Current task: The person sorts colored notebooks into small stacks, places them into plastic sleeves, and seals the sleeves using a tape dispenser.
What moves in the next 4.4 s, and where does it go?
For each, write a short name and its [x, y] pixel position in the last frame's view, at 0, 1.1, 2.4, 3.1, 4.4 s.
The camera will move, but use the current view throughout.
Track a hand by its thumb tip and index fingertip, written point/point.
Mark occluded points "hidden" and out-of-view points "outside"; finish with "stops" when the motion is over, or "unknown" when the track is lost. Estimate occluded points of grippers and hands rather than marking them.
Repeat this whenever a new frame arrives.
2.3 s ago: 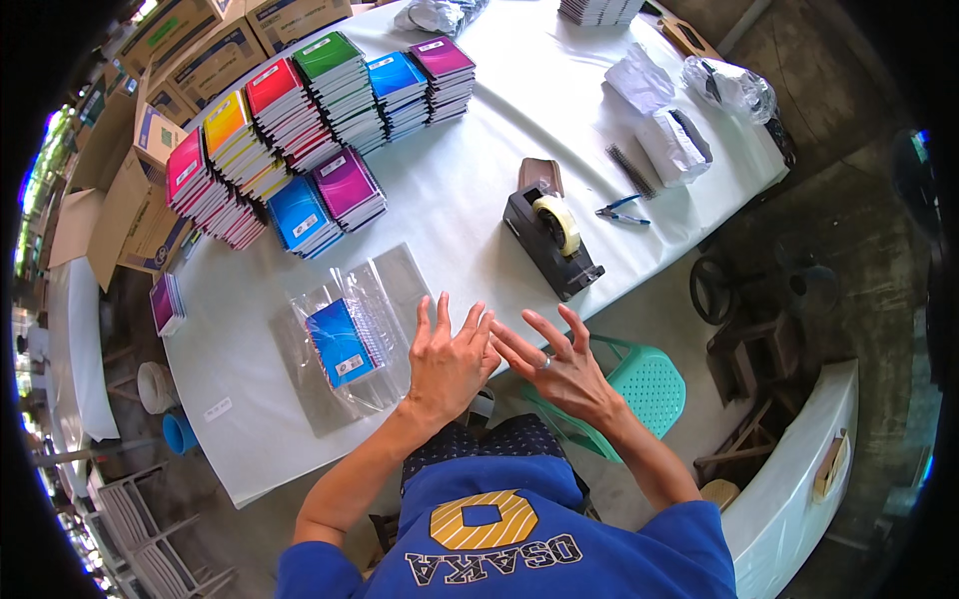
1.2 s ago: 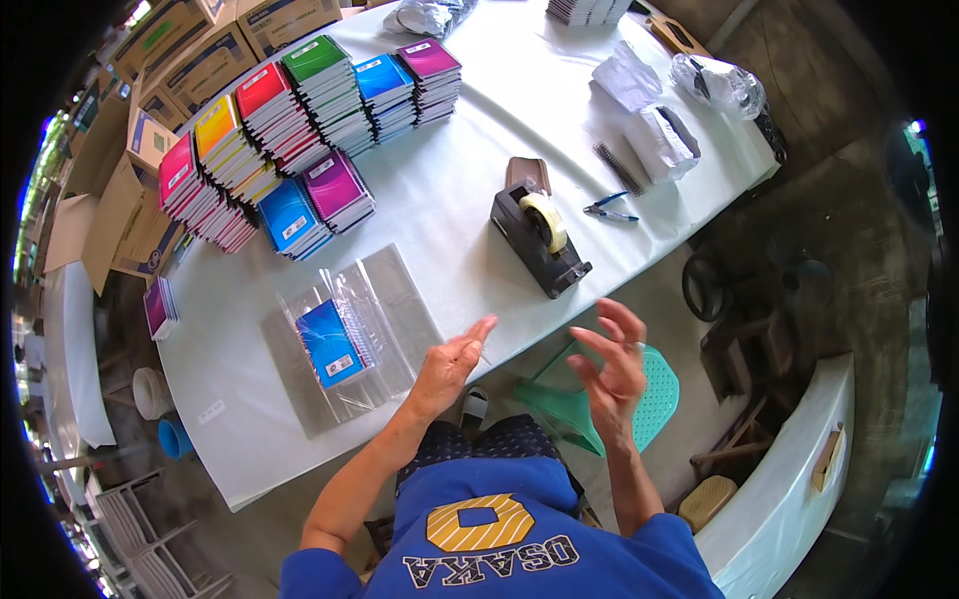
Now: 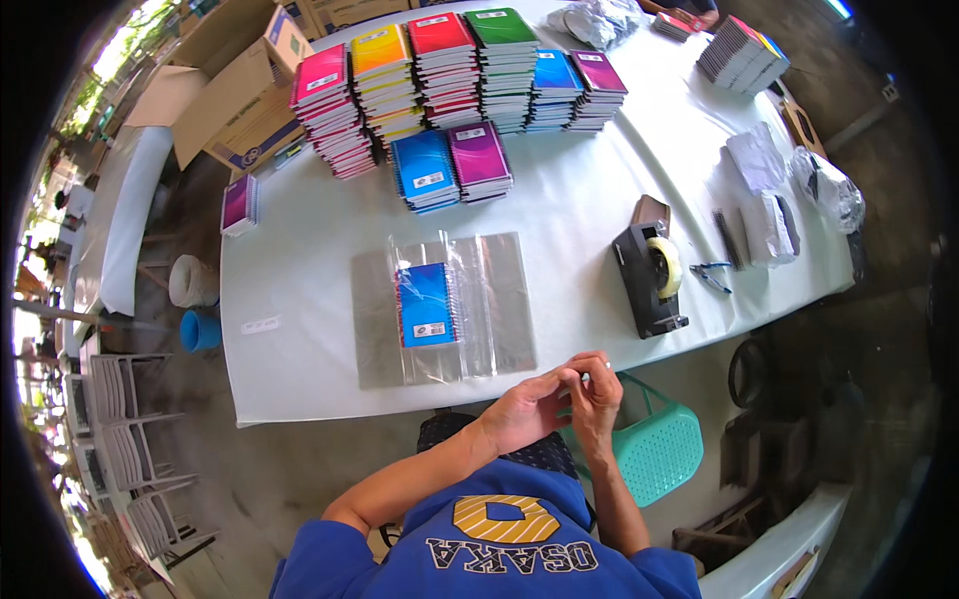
left hand: [558, 370]/[593, 373] [534, 328]/[518, 269] [408, 340]/[380, 275] [403, 327]/[405, 298] [400, 296]/[421, 283]
right hand: [559, 369]/[565, 374] [493, 432]/[510, 395] [430, 337]/[455, 276] [443, 332]/[437, 300] [429, 295]/[420, 280]

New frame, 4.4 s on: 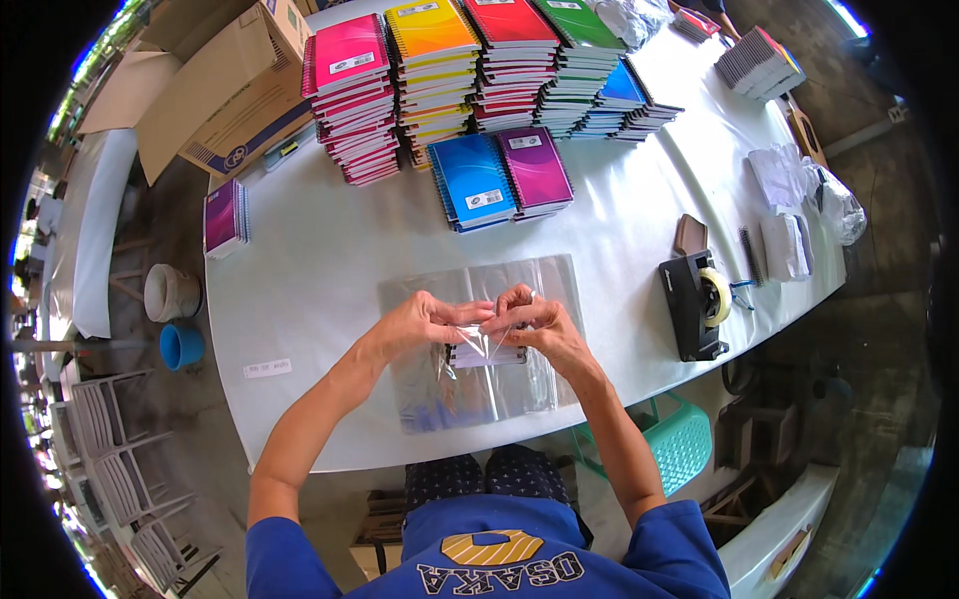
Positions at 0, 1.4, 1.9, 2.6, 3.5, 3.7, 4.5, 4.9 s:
plastic-wrapped stack of notebooks: [485, 341] [500, 342] [500, 344] [496, 340] [471, 345] [475, 348] [489, 346] [469, 352]
left hand: [465, 343]/[482, 323] [422, 366]/[461, 320] [460, 366]/[491, 324] [499, 353]/[504, 303] [458, 354]/[407, 275] [436, 327]/[429, 273] [450, 382]/[460, 345] [445, 391]/[443, 346]
right hand: [501, 343]/[489, 325] [730, 368]/[720, 370] [591, 372]/[583, 384] [491, 362]/[498, 376] [497, 357]/[506, 307] [528, 357]/[513, 350] [511, 397]/[518, 391] [461, 403]/[474, 381]

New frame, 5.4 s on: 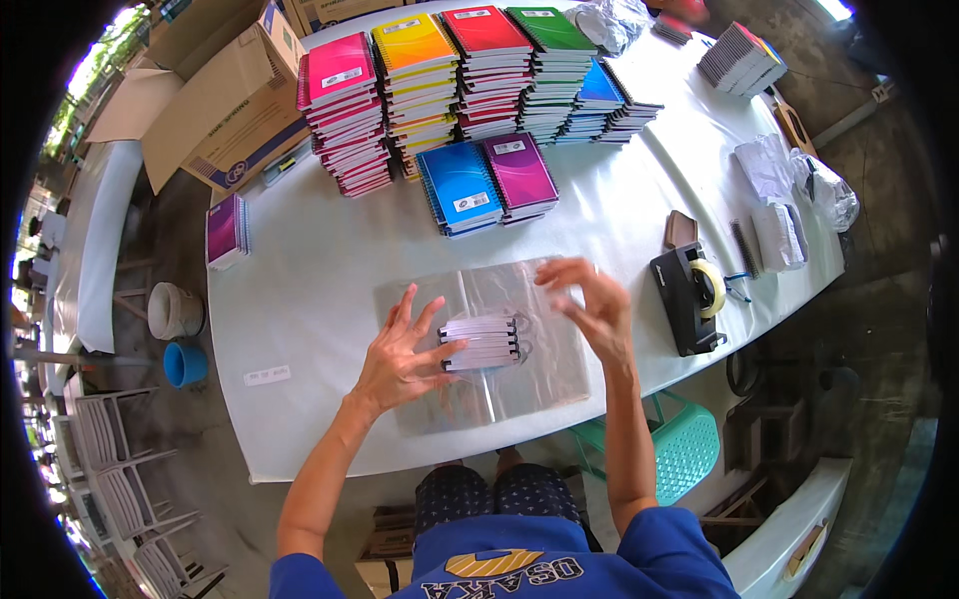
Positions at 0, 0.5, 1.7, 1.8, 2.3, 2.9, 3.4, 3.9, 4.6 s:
plastic-wrapped stack of notebooks: [481, 343] [477, 339] [470, 326] [469, 325] [466, 321] [464, 329] [489, 343] [506, 345] [496, 350]
left hand: [447, 380]/[468, 348] [452, 380]/[459, 350] [463, 360]/[478, 317] [466, 349]/[474, 281] [466, 346]/[482, 308] [446, 393]/[476, 334] [443, 382]/[464, 342] [422, 372]/[451, 334] [445, 371]/[468, 336]
right hand: [535, 312]/[537, 297] [496, 388]/[490, 348] [484, 356]/[496, 326] [484, 350]/[494, 316] [485, 346]/[479, 327] [497, 365]/[480, 342] [636, 342]/[640, 324] [717, 334]/[706, 337] [557, 376]/[549, 387]

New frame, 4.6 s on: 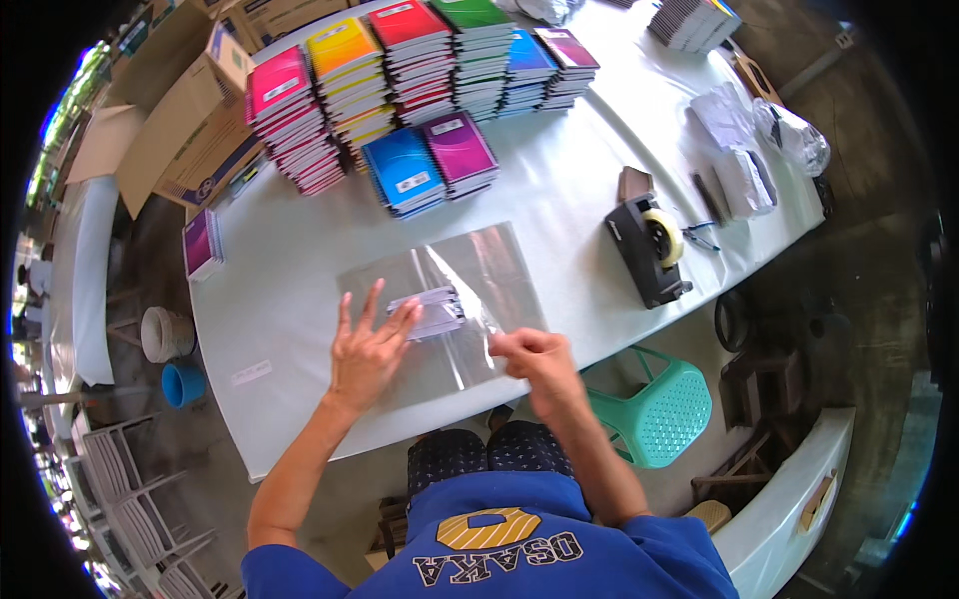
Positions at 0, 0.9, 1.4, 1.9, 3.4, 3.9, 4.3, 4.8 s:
plastic-wrapped stack of notebooks: [429, 313] [448, 341] [396, 333] [186, 238] stops
left hand: [403, 345]/[418, 309] [439, 350]/[452, 317] [407, 344]/[402, 318] [423, 348]/[416, 314] [427, 347]/[445, 302] [429, 369]/[435, 293] [443, 346]/[435, 287] [513, 368]/[521, 316]
right hand: [503, 335]/[498, 347] [465, 347]/[461, 359] [414, 328]/[412, 317] [186, 236]/[208, 228] [503, 308]/[505, 295] [497, 297]/[498, 274] [486, 299]/[480, 270] [522, 266]/[523, 239]

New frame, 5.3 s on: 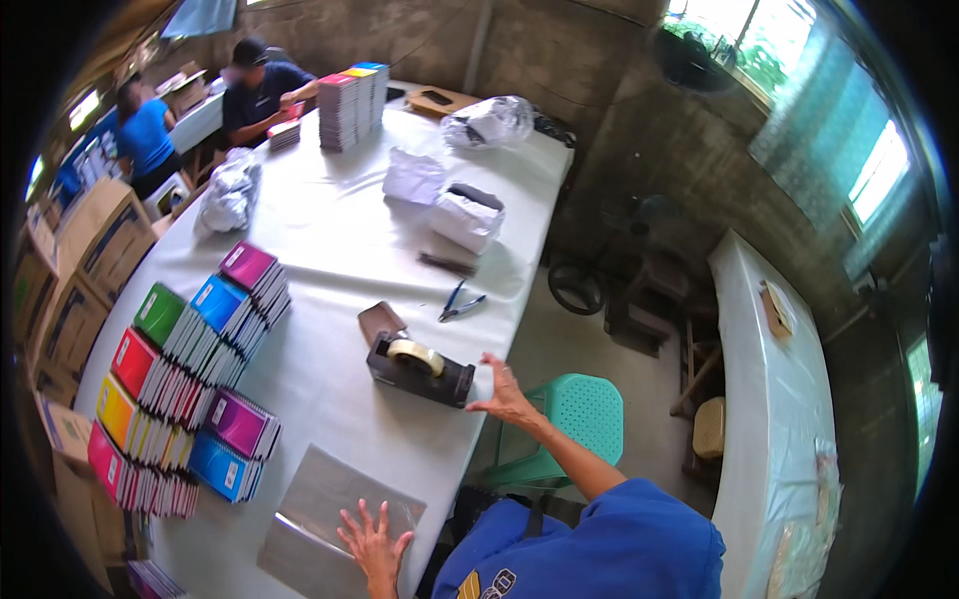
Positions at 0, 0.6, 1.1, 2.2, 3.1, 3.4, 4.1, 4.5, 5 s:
black tape dispenser: [421, 370] [423, 409] [363, 433] [356, 428] [324, 411] stops
left hand: [412, 539]/[384, 506] [412, 536]/[392, 500] [416, 536]/[400, 502] [416, 531]/[389, 501] [364, 536]/[335, 522] [362, 534]/[327, 520] [365, 525]/[326, 515] [380, 521]/[350, 503] [392, 513]/[360, 494]
right hand: [461, 407]/[479, 352] [422, 435]/[442, 398] [398, 474]/[413, 435] [393, 455]/[404, 419] [360, 535]/[334, 528] [328, 558]/[304, 552] [382, 497]/[356, 490] [317, 518]/[280, 502] [68, 489]/[75, 493]

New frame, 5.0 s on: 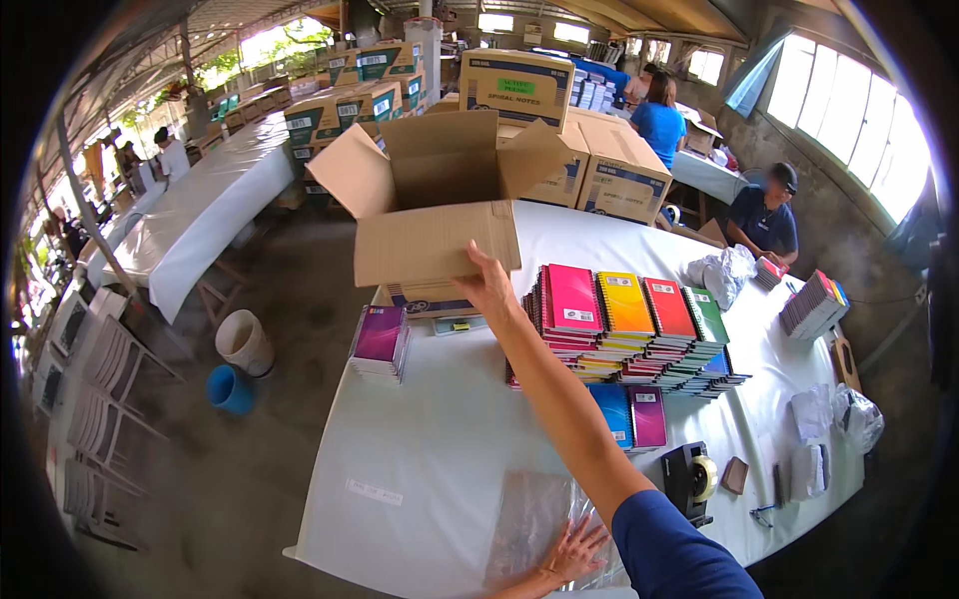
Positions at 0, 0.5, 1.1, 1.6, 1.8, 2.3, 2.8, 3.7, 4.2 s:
open cardboard box: [437, 210] [501, 139] [838, 360] [792, 549] [780, 561] [776, 561] [798, 530] [807, 529] [800, 524]
left hand: [600, 563]/[606, 533] [602, 564]/[607, 536] [596, 562]/[605, 534] [581, 556]/[595, 529] stops
right hand: [476, 234]/[466, 241] [577, 109]/[597, 90] unknown

